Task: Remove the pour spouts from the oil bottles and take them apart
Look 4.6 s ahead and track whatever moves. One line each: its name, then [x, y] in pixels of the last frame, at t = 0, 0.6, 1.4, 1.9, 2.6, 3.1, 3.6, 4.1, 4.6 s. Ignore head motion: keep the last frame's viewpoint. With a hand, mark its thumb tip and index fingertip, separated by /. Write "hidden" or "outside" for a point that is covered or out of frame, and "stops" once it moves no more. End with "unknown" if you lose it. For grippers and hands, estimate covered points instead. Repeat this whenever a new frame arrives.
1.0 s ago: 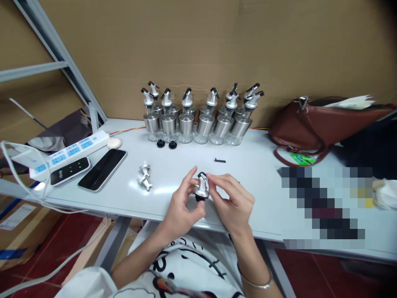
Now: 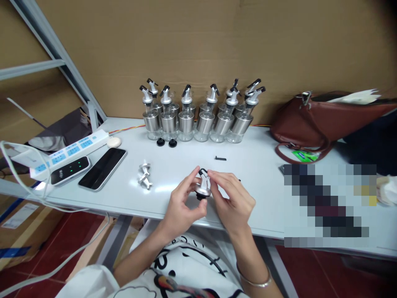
silver pour spout with black stopper: [203, 187] [201, 190] [202, 189] [200, 190] [199, 190] [195, 190] [195, 192] [228, 186] [224, 184]
black spout lever: [203, 172] [201, 175] [201, 176] [201, 176] [196, 177] [192, 177] [192, 180] [228, 172] [227, 171]
left hand: [204, 202]/[199, 168] [209, 201]/[196, 172] [207, 199]/[197, 171] [210, 203]/[198, 171] [208, 202]/[193, 174] [204, 198]/[187, 177] [205, 201]/[187, 177] [209, 148]/[214, 136] [196, 95]/[195, 87]
right hand: [213, 181]/[206, 177] [195, 195]/[200, 172] [202, 191]/[203, 176] [209, 192]/[204, 177] [196, 200]/[200, 180] [186, 218]/[199, 180] [189, 210]/[199, 183] [218, 193]/[224, 181] [218, 189]/[214, 180]

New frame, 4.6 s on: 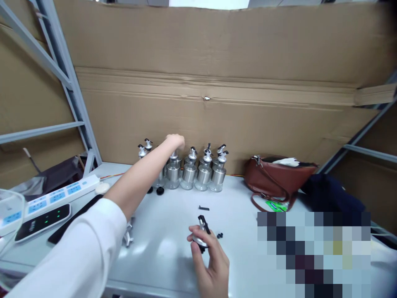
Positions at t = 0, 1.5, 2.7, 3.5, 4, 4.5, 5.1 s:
silver pour spout with black stopper: [201, 237] [199, 204] [186, 208] [179, 173] [177, 149] stops
black spout lever: [203, 223] [210, 196] [190, 201] [180, 164] [177, 145] stops
glass oil bottle with steel sleeve: hidden [179, 220] [180, 235] [175, 193] hidden hidden hidden
left hand: [182, 152]/[182, 146] [188, 209]/[185, 187] [191, 229]/[190, 204] [178, 184]/[176, 170] [174, 166]/[173, 155] [167, 177]/[171, 169] [127, 232]/[137, 227]
right hand: [197, 242]/[192, 232] [207, 216]/[203, 201] [195, 222]/[184, 213] [207, 223]/[206, 201] [209, 229]/[209, 209] outside/[153, 241] outside/[153, 240]

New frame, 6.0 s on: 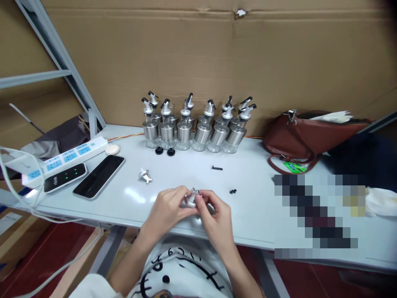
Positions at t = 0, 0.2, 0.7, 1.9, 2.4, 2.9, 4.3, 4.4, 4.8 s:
silver pour spout body: [193, 198] [194, 200] [198, 191] [200, 191] [193, 188] [191, 187] [198, 199] stops
small black spout tip: [231, 192] [231, 192] [231, 192] [223, 194] [219, 191] [215, 188] [208, 190] [207, 190] [204, 192]
left hand: [200, 206]/[190, 202] [204, 210]/[191, 202] [195, 201]/[197, 187] [198, 205]/[204, 191] [193, 200]/[197, 186] [189, 197]/[196, 186] [185, 206]/[197, 193] [185, 207]/[196, 193] [181, 206]/[195, 196]
right hand: [198, 196]/[194, 198] [200, 197]/[194, 199] [200, 195]/[198, 192] [200, 199]/[208, 216] [219, 190]/[213, 191] [220, 191]/[211, 184] [211, 192]/[209, 190] [211, 193]/[209, 189] [209, 194]/[205, 192]

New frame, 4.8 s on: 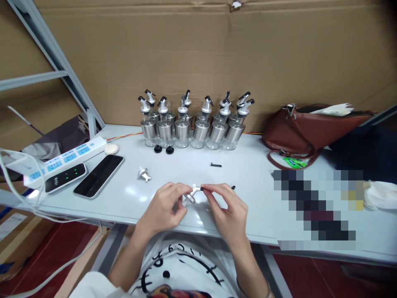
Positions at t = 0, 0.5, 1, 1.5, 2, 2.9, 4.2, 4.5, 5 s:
silver pour spout body: [192, 194] [191, 192] [196, 193] [199, 191] [208, 194] [211, 194] [203, 196] [201, 195] [205, 198]
small black spout tip: [202, 189] [197, 182] [202, 182] [209, 187] [222, 196] [223, 196] hidden hidden hidden
black ribbed rubber stopper: [169, 150] [169, 150] [169, 150] [169, 150] [170, 150] [172, 149] [190, 196] [189, 197] [196, 201]
left hand: [179, 203]/[193, 192] [183, 202]/[191, 197] [197, 206]/[197, 190] [194, 204]/[204, 192] [165, 149]/[166, 150] [167, 151]/[167, 152] [184, 197]/[181, 199] [182, 197]/[179, 200] [193, 201]/[185, 204]
right hand: [208, 191]/[203, 189] [191, 203]/[203, 180] [197, 199]/[211, 181] [198, 198]/[207, 187] [201, 196]/[210, 183] [204, 198]/[213, 189] [201, 204]/[203, 192] [201, 202]/[201, 194] [193, 209]/[204, 191]

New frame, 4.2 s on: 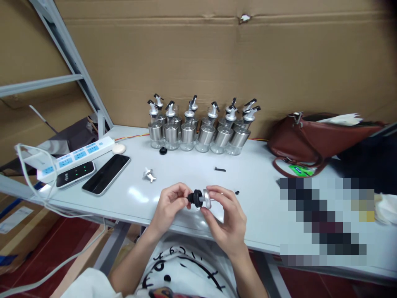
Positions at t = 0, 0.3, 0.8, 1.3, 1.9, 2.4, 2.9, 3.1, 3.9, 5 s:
silver pour spout body: [207, 199] [205, 197] [210, 200] [210, 194] [212, 194] [205, 188] [203, 186] [202, 186] [200, 187] [198, 201]
black ribbed rubber stopper: [195, 198] [194, 198] [202, 203] [204, 198] [210, 202] [206, 196] [205, 194] [203, 194] [200, 194] [199, 198]
left hand: [188, 199]/[185, 200] [187, 199]/[183, 202] [198, 203]/[190, 206] [202, 203]/[196, 194] [205, 208]/[207, 186] [202, 201]/[205, 186] [204, 200]/[204, 186] [203, 199]/[202, 185] [198, 197]/[199, 194] [194, 202]/[195, 198]
right hand: [206, 206]/[208, 194] [205, 204]/[206, 196] [197, 210]/[209, 193] [205, 205]/[210, 187] [205, 211]/[210, 193] [205, 204]/[207, 185] [206, 200]/[205, 181] [204, 198]/[202, 181] [200, 201]/[199, 186] [201, 203]/[196, 186]

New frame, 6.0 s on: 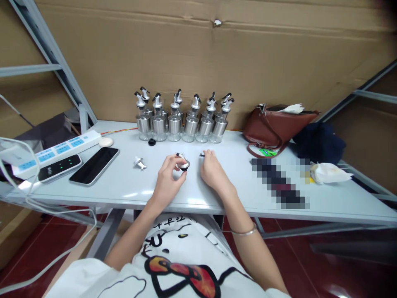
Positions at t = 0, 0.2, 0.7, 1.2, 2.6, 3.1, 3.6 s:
silver pour spout body: [183, 162] [184, 163] [189, 166] [194, 168] [191, 163] stops
small black spout tip: [178, 154] [182, 153] [188, 158] hidden hidden hidden hidden
black ribbed rubber stopper: [184, 169] [182, 170] [188, 173] [191, 175] [187, 169] stops
black spout lever: [202, 155] [201, 159] [196, 159] [196, 159] [192, 155] stops
left hand: [185, 171]/[187, 165] [180, 175]/[187, 164] [192, 173]/[184, 154] [196, 176]/[190, 151] [192, 172]/[187, 149] [192, 171]/[190, 151] [189, 168]/[187, 153]
right hand: [207, 165]/[205, 152] [209, 166]/[203, 157] [201, 163]/[197, 160] [202, 161]/[197, 157] [199, 165]/[194, 154] [200, 165]/[193, 157] [187, 172]/[191, 157]

